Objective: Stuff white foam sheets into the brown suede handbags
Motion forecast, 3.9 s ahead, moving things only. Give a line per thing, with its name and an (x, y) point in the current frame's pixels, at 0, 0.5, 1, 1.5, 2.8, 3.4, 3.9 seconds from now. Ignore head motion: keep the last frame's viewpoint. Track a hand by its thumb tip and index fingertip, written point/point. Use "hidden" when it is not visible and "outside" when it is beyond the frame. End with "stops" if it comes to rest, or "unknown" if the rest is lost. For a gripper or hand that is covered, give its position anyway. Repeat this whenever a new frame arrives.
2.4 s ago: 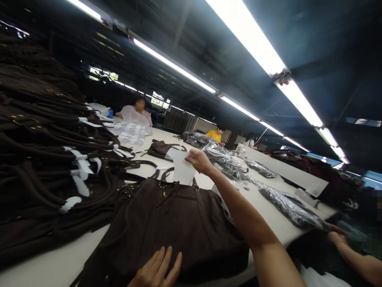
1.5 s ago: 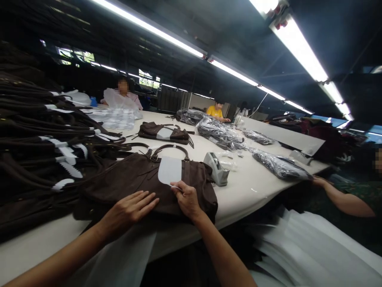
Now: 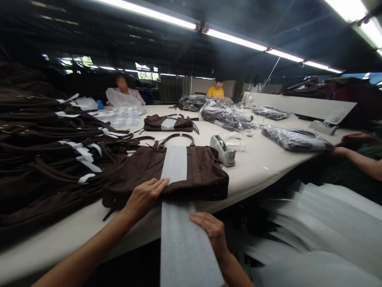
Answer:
brown suede handbag: (169, 174) (170, 178) (166, 177) (168, 177) (163, 180) (163, 180) hidden
white foam sheet: (175, 166) (177, 170) (177, 175) (178, 178) (175, 177) (172, 178) hidden
left hand: (159, 189)/(170, 180) (165, 198)/(178, 189) (173, 204)/(168, 203) (173, 183)/(168, 191) (169, 174)/(170, 181) (170, 169)/(169, 174) unknown
right hand: (195, 225)/(187, 221) (194, 199)/(187, 198) (180, 177)/(186, 185) (193, 170)/(192, 178) (176, 181)/(181, 180) (175, 188)/(178, 184) (188, 180)/(187, 173)

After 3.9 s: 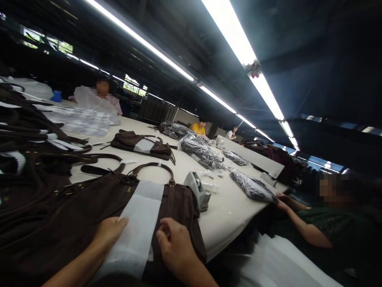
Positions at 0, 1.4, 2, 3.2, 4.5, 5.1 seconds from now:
brown suede handbag: hidden (134, 211) (132, 216) (134, 217) (121, 225) (128, 223)
white foam sheet: hidden (144, 211) (142, 215) (142, 217) (142, 226) (141, 222)
right hand: (158, 232)/(158, 219) (149, 197)/(153, 198) (199, 185)/(197, 184) (209, 199)/(208, 205) (156, 193)/(156, 196) (194, 185)/(195, 187)

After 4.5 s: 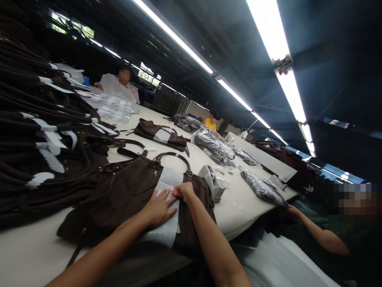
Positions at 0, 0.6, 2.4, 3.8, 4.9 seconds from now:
left hand: (177, 209)/(177, 196) (174, 209)/(176, 199) (176, 210)/(179, 199) (175, 207)/(177, 205) (174, 207)/(174, 203)
right hand: (175, 181)/(175, 184) (211, 178)/(211, 180) unknown

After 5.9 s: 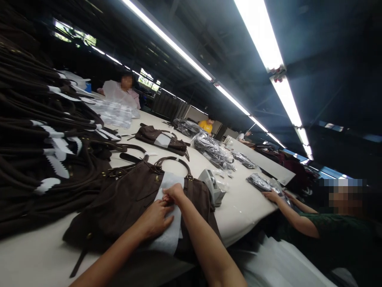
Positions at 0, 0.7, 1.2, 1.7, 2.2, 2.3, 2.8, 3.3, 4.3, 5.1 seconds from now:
brown suede handbag: (149, 207) (159, 201) (161, 198) (160, 202) (160, 204) (160, 203) (163, 206) (156, 212) (159, 211) (160, 217)
white foam sheet: (168, 211) (170, 204) (167, 199) (167, 204) (167, 205) (168, 204) (164, 207) (168, 212) (163, 214) (163, 214)
left hand: (173, 216)/(173, 214) (169, 216)/(169, 208) (166, 215)/(167, 207) (167, 219)/(169, 209) (168, 220)/(169, 210) (167, 220)/(169, 210) (164, 222)/(168, 210) (169, 223)/(169, 207) (137, 207)/(138, 192) (107, 204)/(93, 193)
right hand: (156, 190)/(161, 192) (187, 183)/(186, 177) unknown

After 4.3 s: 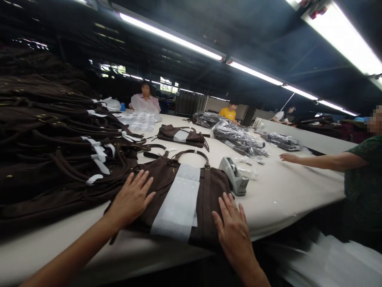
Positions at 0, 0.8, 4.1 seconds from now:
left hand: (154, 196)/(155, 183) (130, 193)/(123, 185) unknown
right hand: (214, 216)/(219, 201) (224, 222)/(230, 208) (221, 184)/(223, 185)

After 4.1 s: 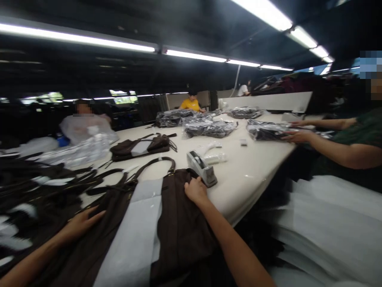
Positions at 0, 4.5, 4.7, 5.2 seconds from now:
brown suede handbag: (134, 231) (121, 139) (131, 149) (131, 149)
white foam sheet: (134, 231) (130, 138) (138, 150) (138, 150)
right hand: (188, 184)/(192, 184) (156, 118)/(160, 121) (147, 152)/(148, 147) (144, 184)/(143, 181)

